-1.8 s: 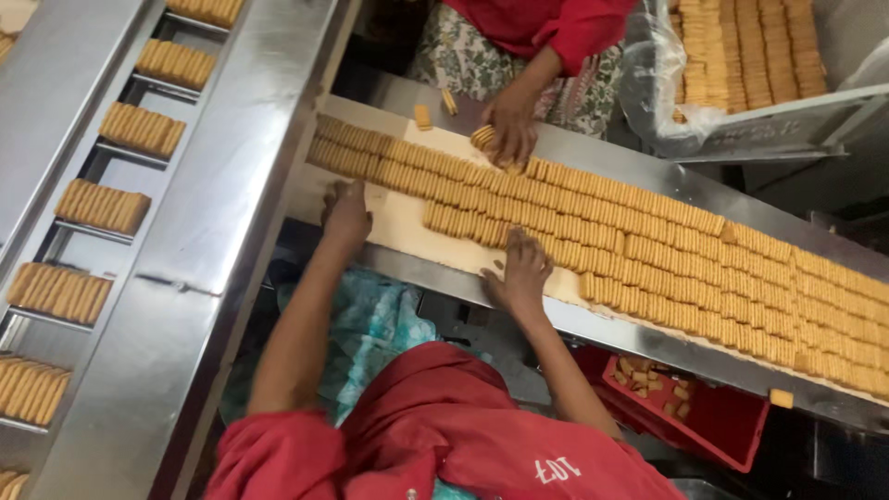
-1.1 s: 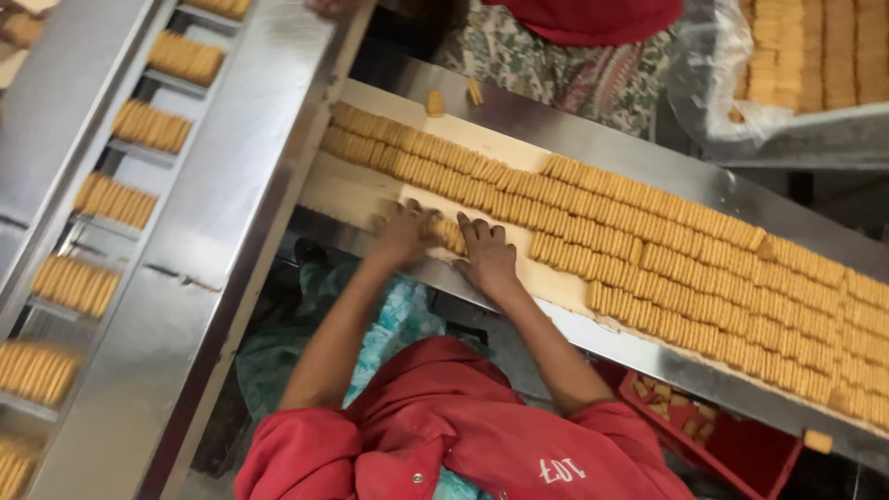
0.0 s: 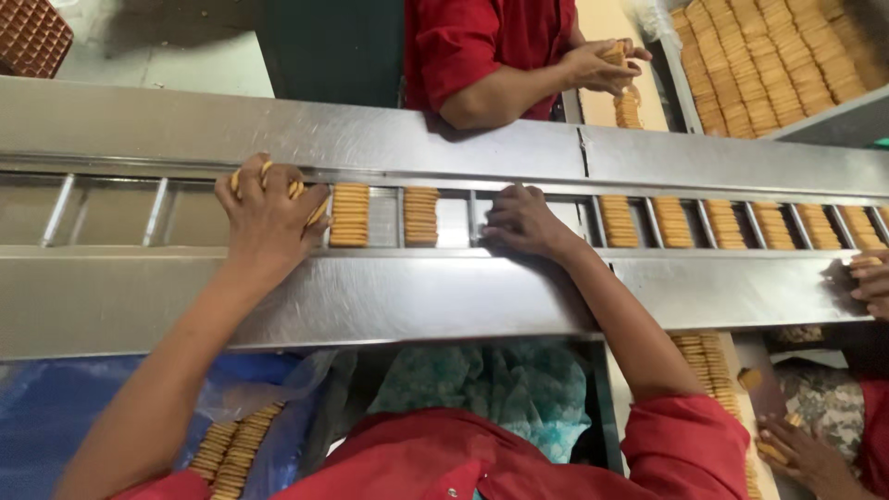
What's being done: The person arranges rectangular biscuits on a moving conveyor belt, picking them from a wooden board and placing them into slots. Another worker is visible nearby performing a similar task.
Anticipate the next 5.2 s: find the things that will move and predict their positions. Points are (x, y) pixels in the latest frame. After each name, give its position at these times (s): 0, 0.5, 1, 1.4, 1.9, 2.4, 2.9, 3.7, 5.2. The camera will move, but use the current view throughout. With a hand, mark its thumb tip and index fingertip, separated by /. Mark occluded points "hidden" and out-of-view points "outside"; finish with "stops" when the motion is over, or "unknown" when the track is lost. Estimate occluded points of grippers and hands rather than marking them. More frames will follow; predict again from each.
stack of biscuits: (278, 192) (408, 236) hidden hidden hidden hidden hidden hidden hidden
stack of biscuits: hidden hidden outside outside outside (645, 377) (227, 153) (493, 205) hidden
stack of biscuits: hidden hidden hidden outside outside (688, 419) (356, 186) hidden hidden
left hand: (328, 224)/(327, 193) (472, 160)/(469, 174) outside outside outside (661, 425)/(674, 372) (276, 197)/(276, 155) (534, 217)/(529, 209) (638, 485)/(667, 458)
right hand: (487, 238)/(491, 230) (669, 324)/(667, 324) outside outside outside (657, 424)/(700, 402) (346, 219)/(320, 204) (538, 396)/(544, 389) (653, 480)/(689, 475)

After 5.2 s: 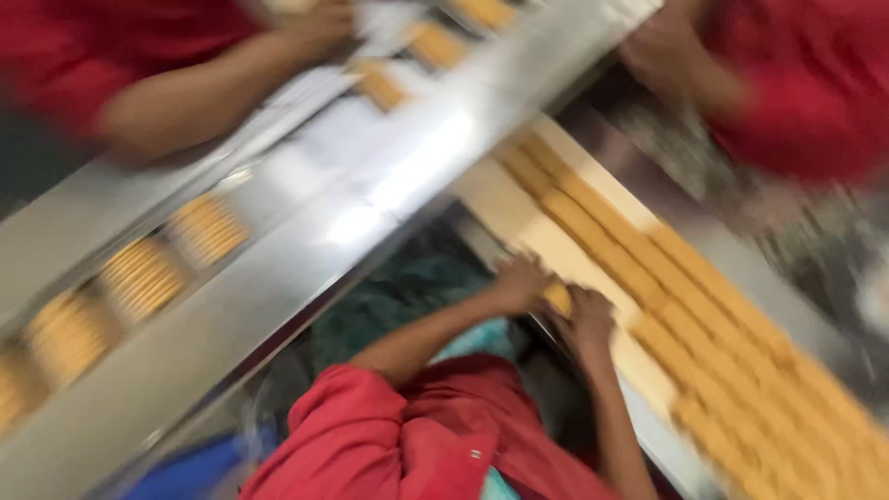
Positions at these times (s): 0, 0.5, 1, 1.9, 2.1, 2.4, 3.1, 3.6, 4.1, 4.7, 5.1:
stack of biscuits: (525, 278) (102, 288) (88, 317) hidden hidden hidden hidden hidden hidden hidden hidden
stack of biscuits: (561, 299) (206, 236) (104, 293) hidden hidden hidden hidden hidden hidden hidden hidden
stack of biscuits: hidden hidden hidden (683, 400) (683, 400) (671, 386) (634, 355) (133, 240) (144, 275) (182, 243) (254, 180)
stack of biscuits: hidden hidden hidden (726, 444) (726, 444) (719, 429) (667, 399) (215, 212) (183, 233) (212, 212) (296, 140)
left hand: (547, 311)/(557, 274) (181, 292)/(140, 254) (124, 331)/(108, 320) (636, 405)/(678, 379) (652, 414)/(695, 389) (650, 402)/(686, 381) (648, 403)/(668, 363) (188, 260)/(168, 233) (178, 273)/(174, 238) (178, 239)/(176, 204) (254, 183)/(242, 147)
right hand: (541, 302)/(565, 278) (234, 288)/(191, 257) (88, 280)/(88, 269) (684, 457)/(767, 482) (674, 439)/(742, 456) (673, 430)/(726, 420) (630, 394)/(660, 360) (223, 259)/(177, 236) (159, 218)/(142, 213) (209, 235)/(199, 208) (257, 150)/(271, 141)

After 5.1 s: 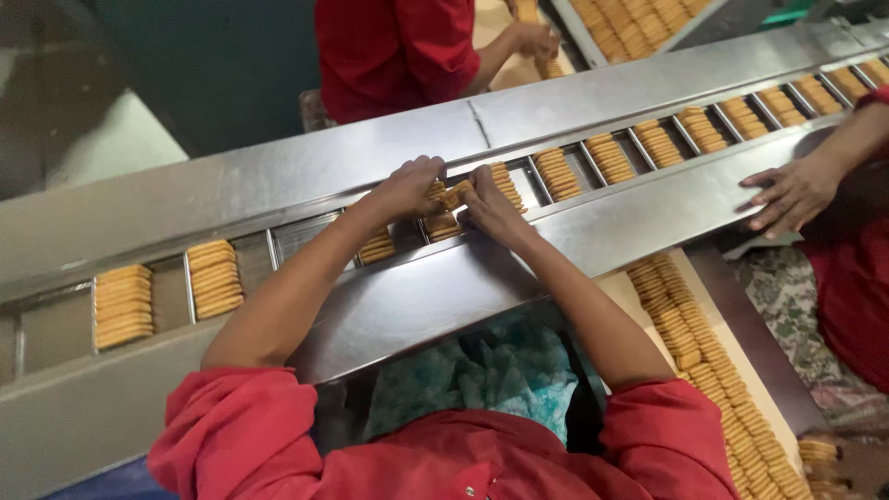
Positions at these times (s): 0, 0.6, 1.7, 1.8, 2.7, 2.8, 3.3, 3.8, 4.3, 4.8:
stack of biscuits: (442, 211) (523, 189) hidden hidden hidden hidden hidden hidden hidden hidden
stack of biscuits: hidden hidden hidden (702, 350) (631, 343) (623, 339) (578, 329) outside (133, 275) (408, 214)
stack of biscuits: hidden hidden hidden (738, 401) (679, 378) (669, 371) (617, 343) (180, 279) (221, 280) hidden
left hand: (442, 213)/(443, 181) (519, 188)/(521, 161) (551, 393)/(564, 379) (578, 376)/(589, 367) (607, 358)/(629, 331) (613, 361)/(628, 328) (602, 357)/(600, 321) (77, 270)/(37, 244) (199, 292)/(194, 262) (422, 227)/(425, 216)
right hand: (463, 189)/(473, 184) (558, 144)/(561, 133) (632, 286)/(638, 280) (626, 357)/(644, 340) (661, 393)/(694, 370) (647, 384)/(675, 357) (598, 366)/(616, 331) (225, 294)/(188, 275) (226, 253)/(226, 258) (553, 361)/(556, 348)

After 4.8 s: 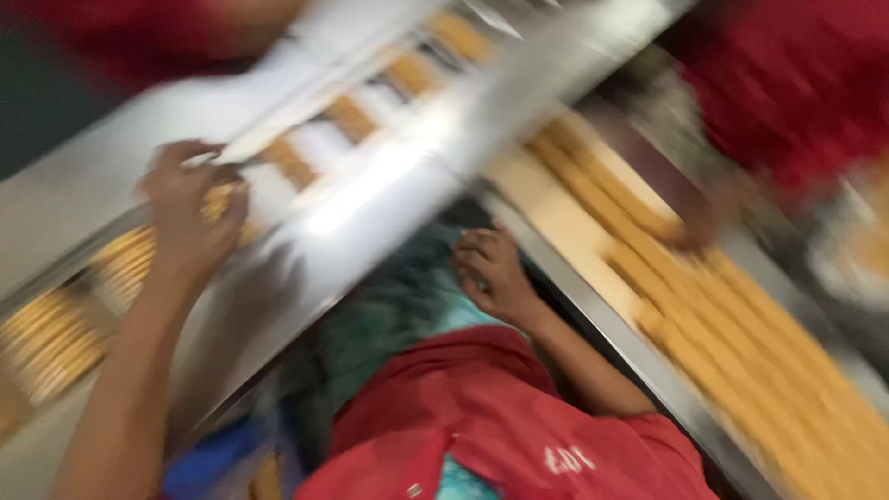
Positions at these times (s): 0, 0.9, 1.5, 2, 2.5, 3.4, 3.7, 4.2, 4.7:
stack of biscuits: hidden (637, 282) (647, 294) (623, 290) (516, 257) (98, 332) (122, 325) (174, 237) hidden
stack of biscuits: hidden hidden (688, 327) (656, 321) (561, 269) (148, 311) hidden hidden hidden
left hand: (254, 205)/(252, 191) (628, 294)/(644, 264) (619, 302)/(649, 277) (624, 307)/(630, 275) (542, 287)/(543, 240) (135, 361)/(123, 328) (148, 301)/(142, 295) (212, 160)/(221, 155) (488, 208)/(513, 181)
right hand: (465, 271)/(461, 258) (638, 309)/(653, 293) (659, 347)/(714, 341) (637, 331)/(675, 309) (546, 290)/(563, 250) (154, 326)/(132, 324) (170, 231)/(137, 228) (517, 282)/(511, 278) (559, 288)/(598, 259)

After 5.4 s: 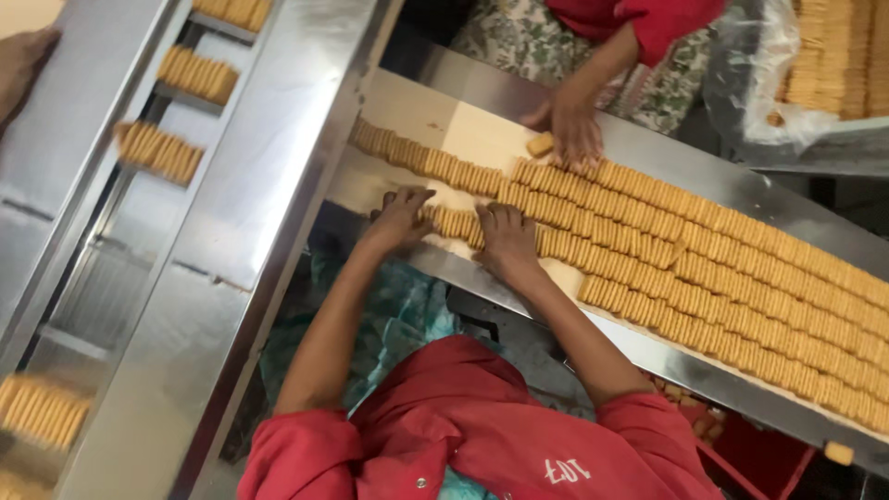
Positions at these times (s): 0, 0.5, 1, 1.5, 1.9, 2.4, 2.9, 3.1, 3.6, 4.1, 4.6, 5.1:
stack of biscuits: (424, 217) (381, 250) outside outside outside hidden hidden hidden hidden hidden hidden hidden
stack of biscuits: (472, 229) (422, 246) outside outside hidden hidden hidden hidden hidden hidden hidden hidden
stack of biscuits: hidden hidden hidden hidden hidden hidden (562, 275) (549, 268) (504, 267) (322, 302) outside outside
stack of biscuits: hidden hidden hidden hidden hidden hidden (605, 293) (597, 288) (560, 281) (372, 287) outside outside
left hand: (435, 229)/(435, 195) (431, 254)/(411, 217) outside outside outside (455, 345)/(453, 326) (548, 302)/(566, 260) (547, 284)/(564, 256) (527, 284)/(529, 258) (383, 315)/(355, 272) outside outside
right hand: (473, 257)/(479, 204) (413, 267)/(408, 227) outside outside (78, 427)/(61, 433) (451, 360)/(452, 321) (567, 321)/(624, 298) (568, 312)/(609, 286) (535, 302)/(558, 261) (381, 318)/(359, 283) outside outside

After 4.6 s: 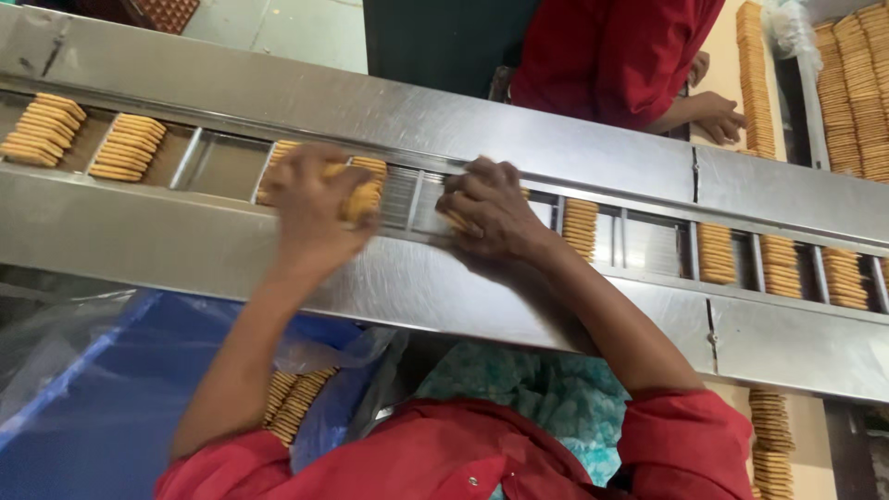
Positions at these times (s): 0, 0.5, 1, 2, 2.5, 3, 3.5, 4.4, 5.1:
stack of biscuits: (333, 187) (339, 177) (506, 198) hidden hidden hidden hidden hidden hidden
stack of biscuits: (475, 201) (567, 224) hidden hidden hidden hidden hidden hidden hidden
stack of biscuits: hidden hidden hidden (724, 426) (697, 425) (451, 197) (170, 71) (365, 190) hidden
stack of biscuits: hidden hidden hidden (749, 496) (730, 480) (631, 273) (423, 202) hidden hidden
left hand: (369, 215)/(368, 181) (361, 218)/(369, 191) (536, 190)/(543, 183) (713, 445)/(748, 436) (699, 452)/(722, 429) (484, 213)/(497, 188) (212, 110)/(182, 60) (401, 188)/(383, 184) outside
right hand: (445, 244)/(447, 211) (596, 198)/(589, 197) (668, 369)/(674, 356) outside (715, 469)/(750, 468) (593, 282)/(611, 261) (404, 234)/(405, 217) (626, 325)/(629, 316) outside

